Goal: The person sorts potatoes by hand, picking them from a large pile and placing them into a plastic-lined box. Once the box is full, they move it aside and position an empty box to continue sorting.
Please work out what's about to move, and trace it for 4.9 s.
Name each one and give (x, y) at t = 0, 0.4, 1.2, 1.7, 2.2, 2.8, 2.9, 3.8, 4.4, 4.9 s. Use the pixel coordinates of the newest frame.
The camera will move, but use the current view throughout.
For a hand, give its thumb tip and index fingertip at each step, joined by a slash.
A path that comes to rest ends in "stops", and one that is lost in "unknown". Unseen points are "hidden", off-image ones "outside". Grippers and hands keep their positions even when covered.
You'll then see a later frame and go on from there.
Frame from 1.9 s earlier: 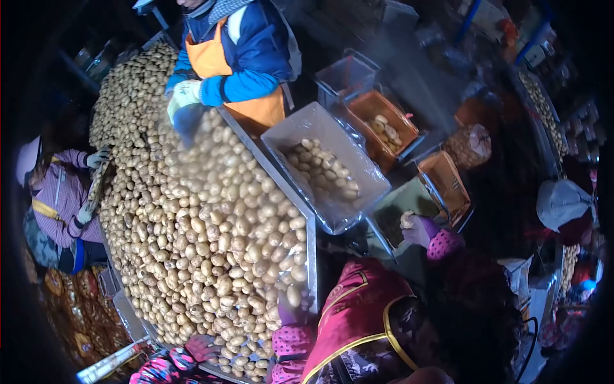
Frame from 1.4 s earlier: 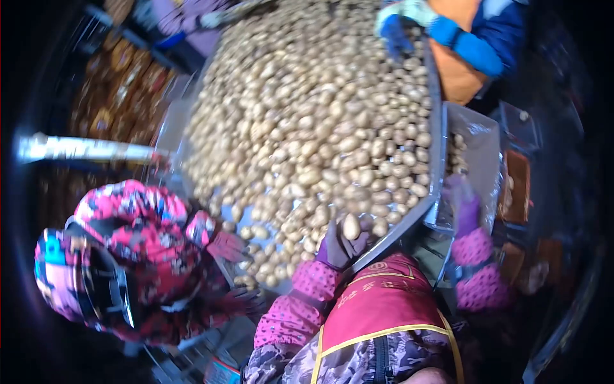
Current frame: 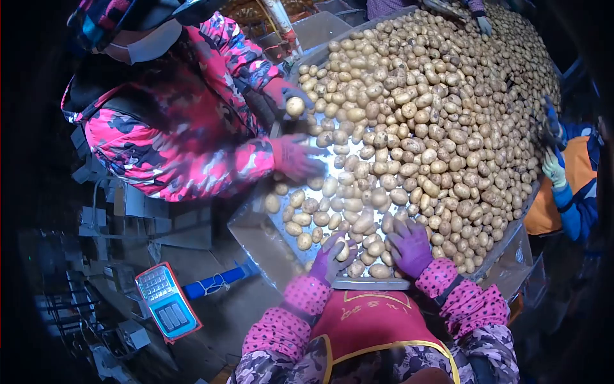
oval yellow potato: (342, 251) (341, 268) (364, 260) (372, 284) (346, 269) (336, 272) (341, 269) (363, 252) (399, 240) hidden
round yellow potato: hidden hidden (369, 224) (383, 258) hidden hidden hidden hidden hidden hidden
oblong pale potato: hidden hidden hidden hidden hidden hidden hidden hidden (449, 277) (450, 352)
left hand: (342, 242)/(345, 235) (344, 257)/(350, 254) (360, 238)/(369, 229) (376, 260)/(387, 250) (347, 252)/(349, 241) (334, 252)/(345, 253) (336, 249)/(350, 252) (357, 246)/(368, 238) (402, 251)/(399, 226) (396, 261)/(409, 238)
right hand: (391, 250)/(390, 236) (339, 186)/(337, 176) (369, 231)/(372, 208) (392, 254)/(390, 252) (373, 238)/(364, 222) (400, 266)/(396, 249) (406, 265)/(401, 250) (411, 213)/(408, 208) (449, 290)/(453, 272) (445, 360)/(451, 352)

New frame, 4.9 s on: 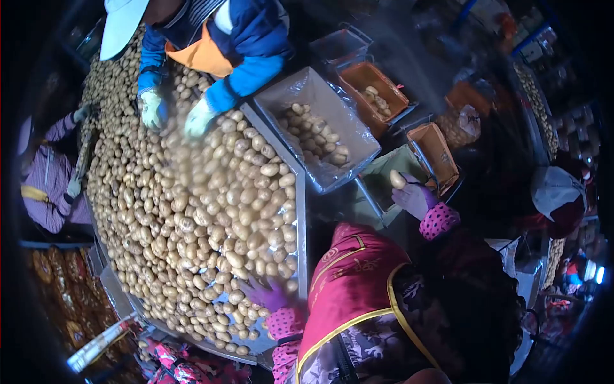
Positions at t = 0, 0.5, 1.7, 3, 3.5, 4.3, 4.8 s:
long yellow potato: hidden hidden hidden hidden hidden (254, 314) (260, 288)
oval tan potato: hidden hidden hidden hidden hidden (249, 292) (263, 280)
left hand: (274, 276)/(249, 270) (269, 280)/(248, 276) (254, 324)/(237, 327) (235, 323)/(221, 321) (224, 317)/(211, 321) (261, 313)/(242, 310) (215, 318)/(204, 325)
right hand: (404, 187)/(398, 175) (371, 70)/(367, 70) (273, 271)/(265, 270) (270, 270)/(264, 269) (268, 271)/(260, 268) (253, 295)/(242, 289) (258, 285)/(250, 287)

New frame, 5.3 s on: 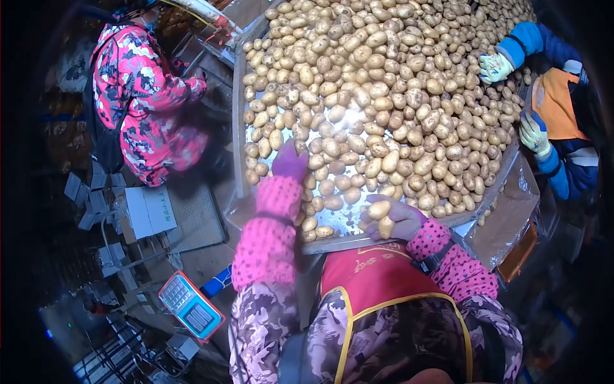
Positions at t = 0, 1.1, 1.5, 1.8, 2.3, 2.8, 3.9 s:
long yellow potato: (379, 209) (415, 223) (392, 222) (414, 230) (420, 225) (419, 228) (414, 224)
oval tan potato: (386, 227) (405, 207) (381, 209) (404, 213) (415, 206) (414, 209) (425, 206)
left hand: (306, 151)/(296, 140) (397, 206)/(390, 181) (387, 212)/(381, 200) (372, 233)/(368, 211) (331, 190)/(322, 171) (390, 218)/(394, 198) (397, 229)/(399, 203)
right hand: (384, 215)/(368, 199) (431, 193)/(405, 192) (394, 204)/(379, 194) (412, 215)/(396, 200) (423, 202)/(406, 203) (422, 209)/(408, 198) (421, 217)/(419, 197)

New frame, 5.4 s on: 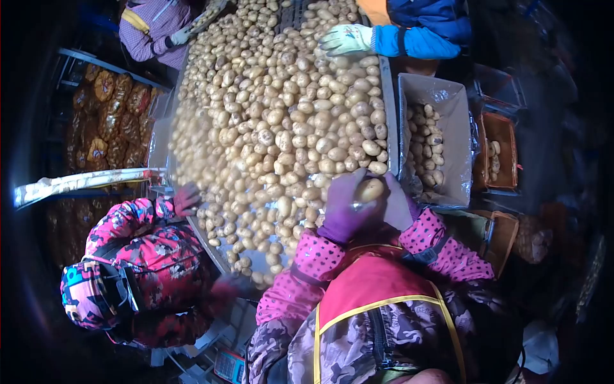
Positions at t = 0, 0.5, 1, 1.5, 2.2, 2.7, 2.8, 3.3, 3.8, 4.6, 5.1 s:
oval tan potato: hidden (436, 172) (496, 111) hidden hidden hidden hidden hidden hidden hidden hidden
large oval potato: (370, 189) (375, 178) (366, 195) (364, 210) (513, 230) hidden hidden hidden hidden hidden hidden
left hand: (371, 204)/(362, 170) (386, 191)/(374, 165) (378, 204)/(365, 183) (371, 222)/(357, 194) (338, 230)/(337, 216) (312, 240)/(302, 220) (299, 237)/(288, 220) (297, 283)/(288, 273) (260, 256)/(246, 247) (278, 243)/(267, 241) (268, 264)/(280, 260)
right hand: (385, 173)/(363, 176) (452, 172)/(436, 163) (502, 110)/(496, 108) (366, 217)/(363, 198) (507, 229)/(520, 228) (336, 219)/(329, 200) (321, 227)/(313, 210) (266, 234)/(253, 220) (302, 244)/(290, 232) (301, 242)/(287, 225) (281, 238)/(267, 225)

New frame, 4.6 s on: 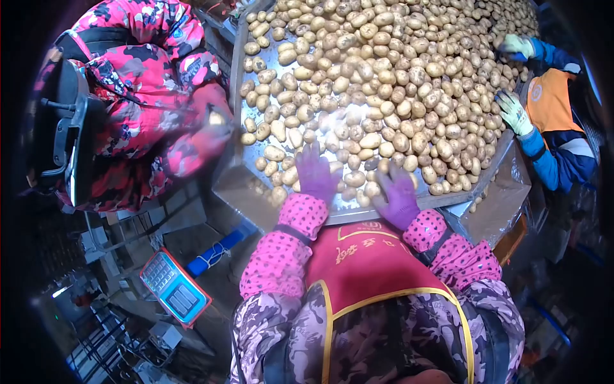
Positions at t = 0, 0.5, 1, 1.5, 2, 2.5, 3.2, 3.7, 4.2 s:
smooth oblong potato: hidden hidden hidden (334, 199) (323, 187) (327, 222) (321, 224) (329, 223) (327, 230)
left hand: (338, 174)/(326, 162) (317, 190)/(327, 193) (324, 191)/(331, 193) (338, 207)/(335, 189) (336, 191)/(318, 165) (321, 207)/(331, 204) (316, 204)/(329, 205) (326, 209)/(335, 203) (325, 217)/(335, 213)
right hand: (379, 195)/(381, 169) (351, 173)/(347, 149) (339, 172)/(333, 152) (335, 181)/(319, 163) (341, 100)/(337, 79) (388, 218)/(390, 193) (348, 195)/(346, 173) (337, 147)/(337, 136) (337, 151)/(337, 142)

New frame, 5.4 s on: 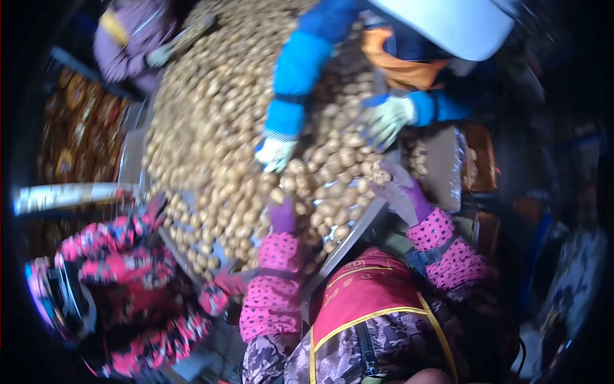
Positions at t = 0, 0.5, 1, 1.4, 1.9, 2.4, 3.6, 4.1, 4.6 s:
smooth oblong potato: (278, 196) (299, 194) (321, 187) (345, 212) (365, 211) (388, 185) (444, 217) (483, 167) (489, 209)
blemished potato: (380, 176) (456, 187) hidden hidden hidden hidden hidden hidden hidden
left hand: (290, 192)/(266, 190) (303, 185)/(306, 180) (314, 183)/(329, 177) (335, 211)/(337, 212) (359, 211)/(354, 200) (330, 223)/(316, 209) (331, 219)/(322, 200) (326, 248)/(317, 232) (323, 249)/(314, 231)
right hand: (381, 183)/(379, 167) (470, 178)/(469, 175) (380, 184)/(376, 173) (353, 215)/(340, 200) (369, 213)/(363, 187) (404, 167)/(377, 170) (451, 206)/(434, 203) (488, 165)/(481, 161) (502, 211)/(493, 202)

